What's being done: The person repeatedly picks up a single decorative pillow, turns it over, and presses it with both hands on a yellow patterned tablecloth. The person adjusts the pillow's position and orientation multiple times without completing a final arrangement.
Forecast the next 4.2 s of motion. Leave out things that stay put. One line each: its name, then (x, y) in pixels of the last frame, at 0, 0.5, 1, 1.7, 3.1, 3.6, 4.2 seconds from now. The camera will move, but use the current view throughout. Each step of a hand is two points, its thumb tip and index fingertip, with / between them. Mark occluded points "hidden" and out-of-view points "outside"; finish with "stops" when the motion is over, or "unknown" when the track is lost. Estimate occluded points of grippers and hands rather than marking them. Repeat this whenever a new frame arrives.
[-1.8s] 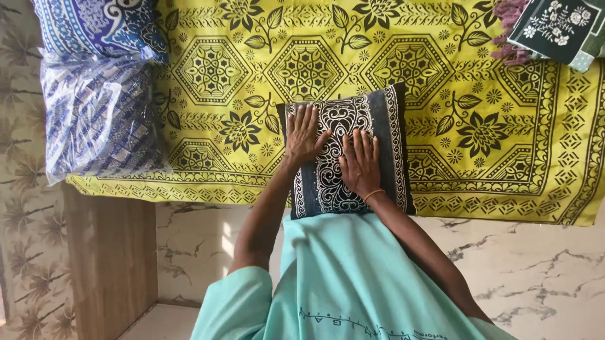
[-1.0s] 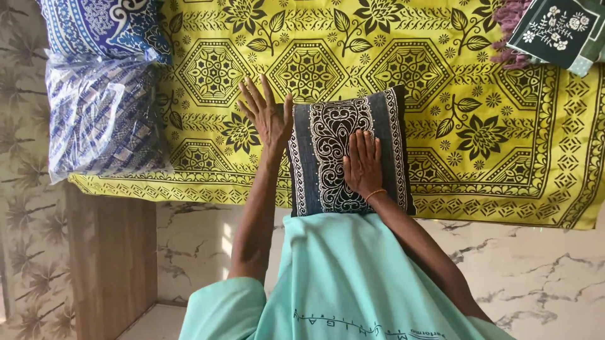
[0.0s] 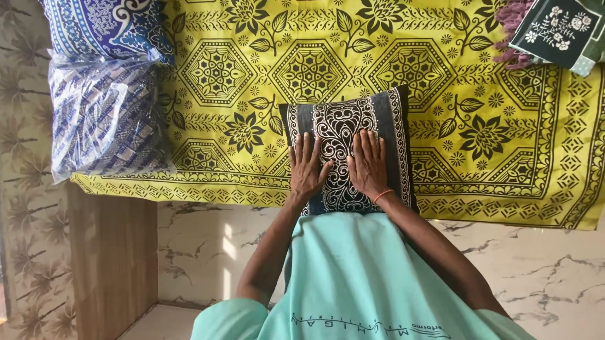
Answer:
left hand: (332, 160)/(315, 134) (333, 160)/(317, 134) (330, 160)/(311, 135) (329, 157)/(309, 131) (360, 170)/(352, 140) (361, 166)/(355, 137) (363, 167)/(358, 137)
right hand: (348, 156)/(359, 131) (333, 134)/(339, 110) (316, 140)/(323, 113) (419, 85)/(465, 52) (498, 151)/(564, 130) (403, 193)/(441, 174) (401, 222)/(435, 208)

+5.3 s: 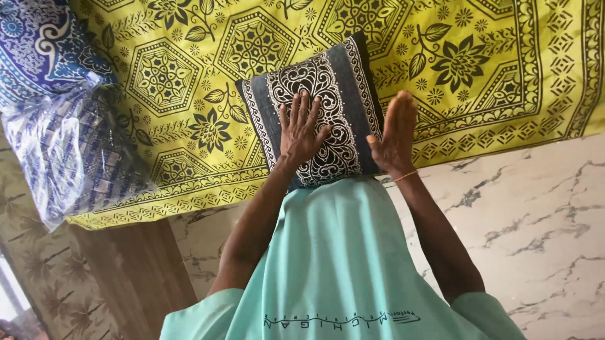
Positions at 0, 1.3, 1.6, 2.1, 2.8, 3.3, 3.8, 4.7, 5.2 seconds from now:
left hand: (331, 126)/(317, 96) (309, 143)/(270, 125) (313, 149)/(282, 128) (304, 147)/(275, 130) (325, 137)/(302, 113) (333, 136)/(314, 113) (331, 136)/(311, 112) (301, 99)/(288, 77) (311, 119)/(295, 99)
right hand: (369, 135)/(397, 96) (346, 112)/(351, 84) (344, 109)/(350, 81) (338, 107)/(344, 79) (334, 104)/(340, 74) (324, 96)/(329, 67) (316, 102)/(309, 81) (312, 96)/(306, 75) (307, 95)/(302, 70)

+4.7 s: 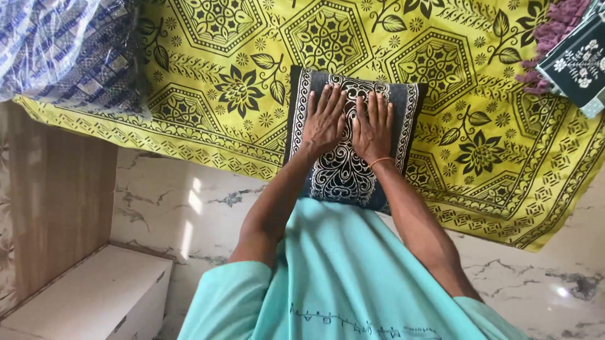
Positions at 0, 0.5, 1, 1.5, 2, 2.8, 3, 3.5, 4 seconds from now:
black and grey embroidered pillow: (352, 139) (349, 146) (354, 146) (353, 147) stops
left hand: (348, 116)/(347, 89) (345, 139)/(341, 112) (349, 139)/(343, 112) (347, 138)/(342, 111) (347, 140)/(342, 112) (344, 165)/(341, 134) (335, 174)/(327, 141) (323, 167)/(288, 135) (315, 163)/(286, 135)
right hand: (356, 118)/(361, 96) (357, 117)/(364, 92) (369, 104)/(376, 80) (376, 120)/(393, 96) (354, 155)/(366, 132) (354, 158)/(367, 134) (354, 159)/(367, 135) (355, 161)/(368, 136) (364, 165)/(379, 143)

